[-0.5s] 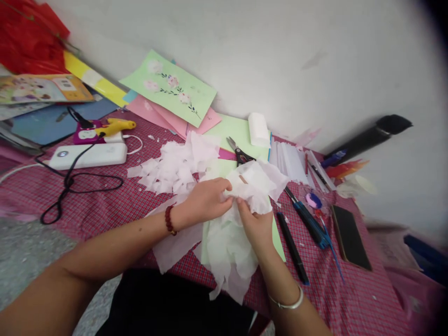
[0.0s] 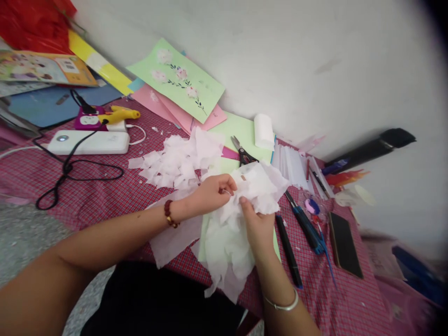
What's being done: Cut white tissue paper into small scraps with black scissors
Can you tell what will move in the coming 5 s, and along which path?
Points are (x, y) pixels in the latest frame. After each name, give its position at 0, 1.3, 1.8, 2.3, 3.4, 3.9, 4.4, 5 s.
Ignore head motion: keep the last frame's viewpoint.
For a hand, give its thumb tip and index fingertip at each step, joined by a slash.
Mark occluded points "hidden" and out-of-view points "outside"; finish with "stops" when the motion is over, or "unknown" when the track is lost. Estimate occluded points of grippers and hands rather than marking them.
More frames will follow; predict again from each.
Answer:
white tissue paper sheet: (251, 191) (255, 196) (254, 196) (252, 188) (258, 194) (241, 213) (241, 200) (244, 203)
left hand: (225, 196)/(234, 192) (237, 204)/(236, 207) (233, 198)/(233, 200) (226, 167)/(224, 173) (232, 190)/(229, 189) (231, 194)/(236, 196) (238, 188)/(229, 187) (233, 190)/(229, 192)
right hand: (241, 197)/(248, 182) (248, 193)/(249, 183) (248, 194)/(249, 183) (257, 194)/(260, 183) unknown

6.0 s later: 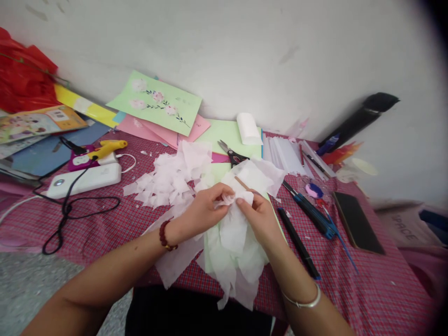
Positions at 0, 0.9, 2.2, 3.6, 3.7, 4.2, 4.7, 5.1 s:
white tissue paper sheet: (236, 215) (243, 202) (227, 206) (231, 220) (230, 220) (231, 212) stops
left hand: (224, 205)/(231, 199) (212, 188)/(211, 174) (214, 192)/(223, 192) (226, 213)/(223, 220) (226, 212)/(224, 219) (232, 211)/(231, 215) (233, 209)/(230, 213) (227, 210)/(226, 214)
right hand: (236, 199)/(237, 201) (256, 191)/(250, 186) (242, 198)/(242, 201) (232, 205)/(235, 217) (232, 204)/(235, 215) (232, 208)/(236, 207) stops

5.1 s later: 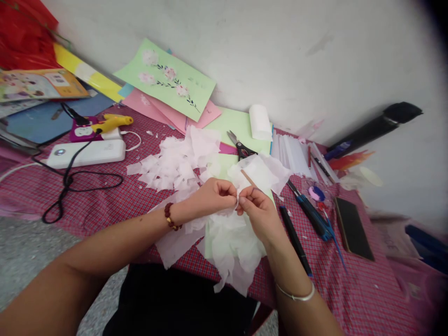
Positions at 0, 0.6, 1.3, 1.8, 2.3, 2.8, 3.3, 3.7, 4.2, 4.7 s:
white tissue paper sheet: (236, 207) (244, 177) (157, 152) (197, 165) (262, 184) (259, 203) (262, 198) (266, 193) (264, 191) (264, 197)
left hand: (234, 201)/(233, 205) (240, 159)/(230, 160) (146, 152)/(156, 156) (184, 166)/(194, 172) (247, 172)/(246, 174) (263, 203)/(262, 205) (261, 197)/(265, 201) (268, 195)/(268, 198) (261, 190)/(257, 192) (261, 194)/(258, 198)
right hand: (238, 198)/(240, 200) (271, 184)/(267, 171) (175, 142)/(192, 155) (224, 192)/(229, 202) (270, 199)/(281, 204) (265, 199)/(266, 204) (267, 190)/(269, 196) (269, 186)/(270, 193) (268, 193)/(268, 184) (264, 195)/(264, 198)

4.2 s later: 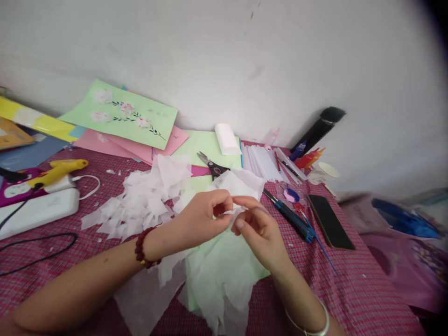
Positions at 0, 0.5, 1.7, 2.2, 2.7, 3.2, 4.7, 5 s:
right hand: (239, 217)/(237, 207) (238, 217)/(239, 221) (237, 218)/(237, 221) (237, 216)/(238, 216) (236, 216)/(236, 220) (238, 215)/(229, 218) stops

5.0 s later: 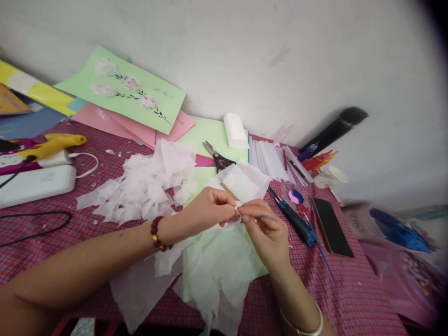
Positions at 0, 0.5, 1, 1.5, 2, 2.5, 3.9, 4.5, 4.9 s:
white tissue paper sheet: (237, 215) (236, 216) (239, 215) (239, 218) (241, 223) (241, 214) (242, 224) (234, 209) (237, 216)
left hand: (233, 215)/(235, 222) (231, 213)/(231, 221) (240, 211)/(236, 212) (241, 210)/(237, 216) (237, 215)/(251, 210) (238, 206)/(236, 210) (235, 206)/(241, 199) (230, 176)/(230, 183) (238, 206)/(247, 210)
right hand: (243, 214)/(237, 216) (242, 214)/(236, 218) (245, 209)/(245, 214) (248, 210)/(247, 217) (243, 211)/(246, 218) (252, 207)/(254, 212) (257, 206)/(257, 209) (261, 200)/(263, 202) (248, 210)/(248, 203)

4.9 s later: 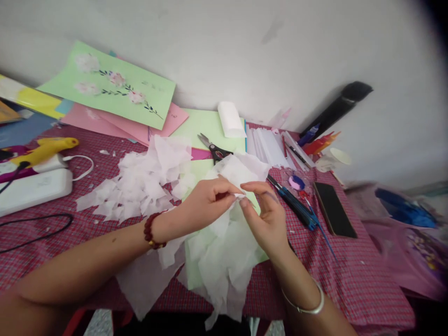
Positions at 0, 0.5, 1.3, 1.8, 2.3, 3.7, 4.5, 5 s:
white tissue paper sheet: (234, 205) (235, 206) (235, 182) (235, 184) (225, 188) (233, 198) stops
left hand: (234, 196)/(244, 199) (239, 202)/(235, 207) (225, 188)/(227, 197) (215, 184)/(218, 189) (229, 198)/(225, 206) (238, 206)/(235, 211) (233, 210)/(235, 210) (236, 207)/(237, 211)
right hand: (245, 199)/(244, 192) (248, 197)/(247, 203) (251, 189)/(251, 199) (239, 194)/(241, 201) (234, 203)/(234, 204) (237, 199)/(239, 203) stops

